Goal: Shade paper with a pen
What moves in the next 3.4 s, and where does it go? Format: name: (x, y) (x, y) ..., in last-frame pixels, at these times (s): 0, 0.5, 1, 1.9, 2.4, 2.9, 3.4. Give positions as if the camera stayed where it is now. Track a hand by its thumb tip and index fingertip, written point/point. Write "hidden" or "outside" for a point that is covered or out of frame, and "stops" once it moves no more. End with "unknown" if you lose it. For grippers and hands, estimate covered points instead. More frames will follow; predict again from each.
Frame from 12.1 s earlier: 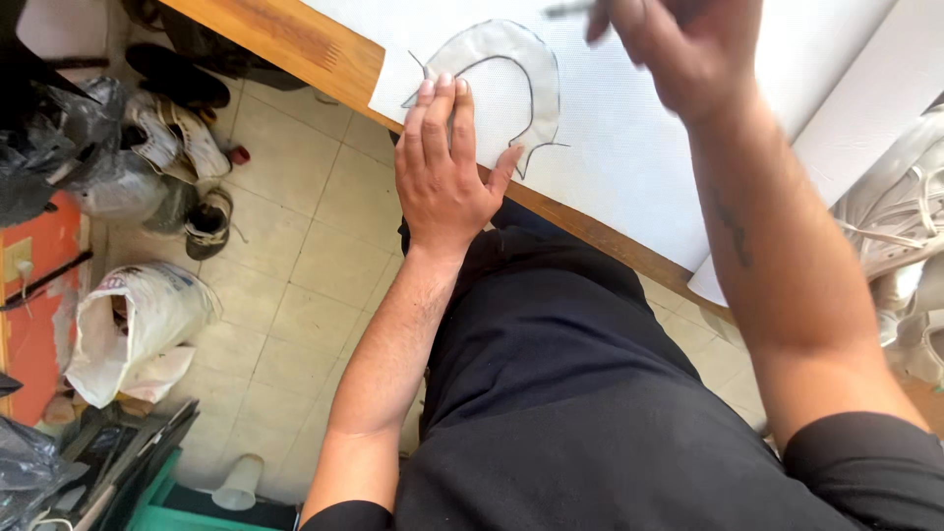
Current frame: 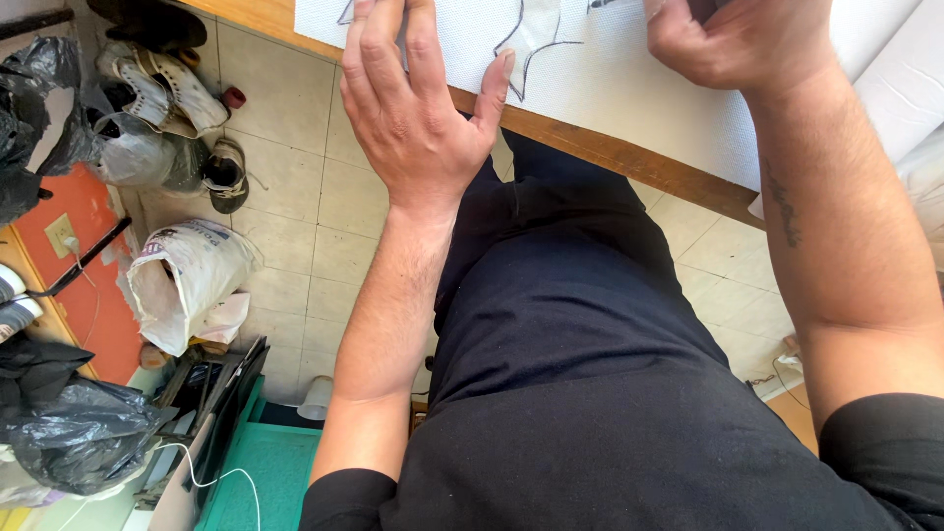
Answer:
ballpoint pen with black cap: hidden (657, 15) outside (691, 292) (800, 347) hidden hidden
translucent horseshoe-shaped template: (540, 21) (536, 16) outside (481, 141) (466, 272) outside hidden
left hand: (506, 53)/outside (503, 54)/outside (506, 51)/outside (199, 20)/outside (450, 270)/(453, 279) outside unknown

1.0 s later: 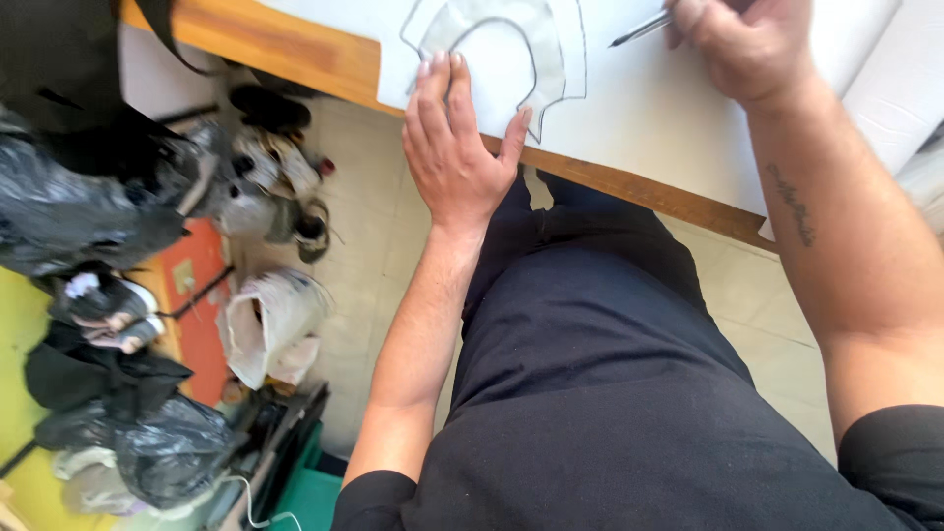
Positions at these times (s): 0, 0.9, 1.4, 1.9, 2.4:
ballpoint pen with black cap: (656, 22) (699, 296) (842, 372) hidden hidden
translucent horseshoe-shaped template: (524, 15) (503, 163) (491, 255) outside hidden
left hand: (526, 106)/(457, 60) (327, 97)/(327, 67) (477, 250)/(481, 260) outside unknown
right hand: (688, 12)/(691, 32) (648, 285)/(638, 288) (828, 382)/(809, 381) outside outside

